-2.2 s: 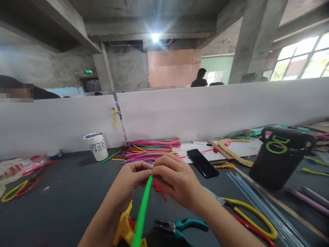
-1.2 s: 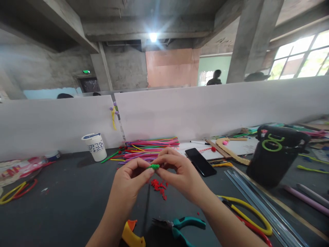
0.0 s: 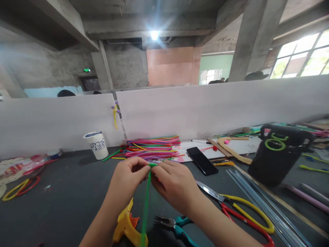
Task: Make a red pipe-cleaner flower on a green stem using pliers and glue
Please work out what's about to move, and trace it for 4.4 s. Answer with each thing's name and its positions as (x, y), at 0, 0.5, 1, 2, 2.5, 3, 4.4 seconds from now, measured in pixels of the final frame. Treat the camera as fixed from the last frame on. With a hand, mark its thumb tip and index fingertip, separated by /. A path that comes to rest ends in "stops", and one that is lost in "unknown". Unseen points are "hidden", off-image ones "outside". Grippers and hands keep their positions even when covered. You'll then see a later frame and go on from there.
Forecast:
green pipe cleaner: (147, 196) (155, 141) (160, 156) (161, 195) (199, 174) (160, 192) (163, 166)
left hand: (151, 167)/(150, 170) (159, 180)/(159, 182) (164, 173)/(161, 174) (151, 164)/(149, 169) (149, 179)/(149, 183) (153, 190)/(152, 190) (164, 170)/(163, 170)
right hand: (153, 175)/(152, 182) (157, 172)/(163, 177) (159, 163)/(160, 153) (155, 171)/(153, 175) (159, 181)/(155, 184) (158, 184)/(160, 188) (162, 168)/(164, 167)

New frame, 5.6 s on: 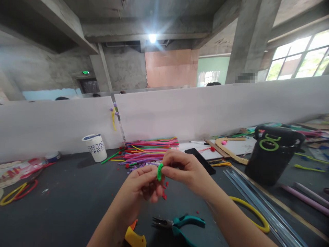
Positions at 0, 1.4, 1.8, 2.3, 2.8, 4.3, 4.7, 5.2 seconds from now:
green pipe cleaner: (160, 172) (158, 167) (159, 170) (158, 167) (156, 166) (149, 194) (146, 182) (148, 188)
left hand: (160, 170)/(161, 177) (163, 173)/(163, 175) (160, 175)/(161, 182) (162, 173)/(162, 171) (158, 169)/(156, 172) (132, 183)/(132, 188) (147, 198)/(146, 203) (146, 196)/(143, 203)
right hand: (161, 169)/(164, 174) (162, 168)/(161, 173) (162, 173)/(160, 173) (163, 166)/(163, 173) (162, 169)/(158, 176) (150, 199)/(147, 191) (148, 185)/(147, 183) (152, 194)/(146, 196)

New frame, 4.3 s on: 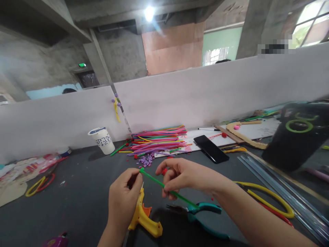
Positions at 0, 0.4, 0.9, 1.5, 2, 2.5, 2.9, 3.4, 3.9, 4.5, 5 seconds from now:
green pipe cleaner: (162, 185) (158, 174) (160, 179) (164, 181) (156, 174) (155, 179) (150, 173) (151, 174) (156, 182) (171, 195) (176, 198)
left hand: (143, 175)/(144, 179) (160, 189)/(159, 193) (159, 186)/(156, 193) (157, 185)/(156, 191) (163, 191)/(165, 192) (161, 186)/(160, 190) (157, 180)/(155, 183) (154, 177)/(151, 178) (159, 185)/(157, 178) (171, 202)/(172, 189) (174, 195)/(177, 192)
right hand: (165, 191)/(160, 183) (161, 177)/(160, 176) (165, 185)/(160, 188) (163, 188)/(156, 184) (161, 179)/(160, 181) (161, 183)/(163, 186) (163, 181)/(162, 183) (162, 182)/(150, 175) (169, 184)/(166, 189) (175, 191)/(174, 192) (179, 198)/(180, 200)

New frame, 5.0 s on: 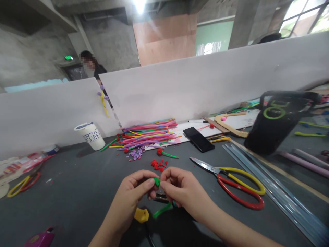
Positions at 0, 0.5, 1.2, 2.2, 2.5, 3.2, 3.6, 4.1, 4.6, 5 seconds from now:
green pipe cleaner: (158, 184) (156, 184) (155, 197) (157, 202) (128, 190) (153, 202) (166, 223) outside (174, 217) (169, 217)
left hand: (156, 182)/(159, 179) (157, 182)/(155, 185) (149, 175)/(149, 180) (156, 178)/(154, 188) (132, 164)/(132, 171) (156, 170)/(157, 173) (163, 194)/(160, 183) (167, 234)/(182, 235) (157, 196)/(154, 191) (154, 202)/(155, 187)
right hand: (161, 184)/(162, 186) (158, 187)/(161, 191) (152, 199)/(153, 201) (153, 200)/(159, 207) outside (153, 181)/(158, 193) (157, 202)/(166, 213) (178, 245)/outside (163, 202)/(175, 211) (161, 204)/(170, 218)

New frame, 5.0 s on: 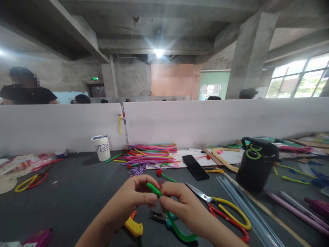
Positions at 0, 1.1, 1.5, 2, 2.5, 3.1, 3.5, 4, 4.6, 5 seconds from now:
green pipe cleaner: (167, 213) (154, 194) (162, 189) (163, 191) (162, 212) (160, 215) (163, 216) (160, 217) (175, 212) (173, 208)
left hand: (157, 201)/(159, 191) (162, 193)/(161, 191) (160, 195)/(162, 196) (161, 197)/(163, 207) (166, 193)/(165, 203) (168, 193)/(165, 205) (167, 193)/(167, 204) (170, 195)/(166, 207) (173, 201)/(172, 199) (165, 191)/(163, 191)
right hand: (162, 203)/(167, 213) (163, 192)/(162, 191) (162, 190)/(161, 191) (163, 192)/(165, 197) (165, 185)/(164, 187) (167, 185)/(168, 188) (166, 181)/(166, 183) (164, 187)/(168, 193) (170, 184)/(175, 190) (163, 185)/(159, 186)

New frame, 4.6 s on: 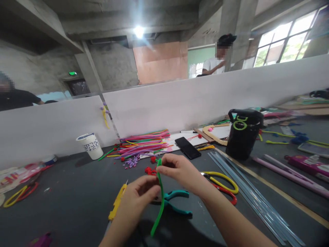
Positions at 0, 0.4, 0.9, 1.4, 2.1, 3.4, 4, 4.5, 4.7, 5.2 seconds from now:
green pipe cleaner: (162, 196) (160, 193) (154, 201) (139, 187) (139, 188) (149, 199) (157, 192) (156, 197) (155, 198) (145, 195)
left hand: (161, 186)/(160, 184) (151, 178)/(149, 178) (143, 176)/(140, 177) (128, 167)/(126, 169) (130, 167)/(130, 170) (160, 180)/(158, 185) (159, 189)/(153, 198) (159, 194)/(156, 200) (160, 195)/(157, 202) (155, 186)/(152, 191)
right hand: (156, 170)/(162, 174) (148, 172)/(145, 175) (141, 189)/(142, 194) (146, 205)/(139, 201) (150, 184)/(147, 184) (160, 182)/(153, 179) (159, 197)/(158, 191) (159, 202)/(160, 195) (159, 202)/(162, 195) (159, 185)/(158, 179)

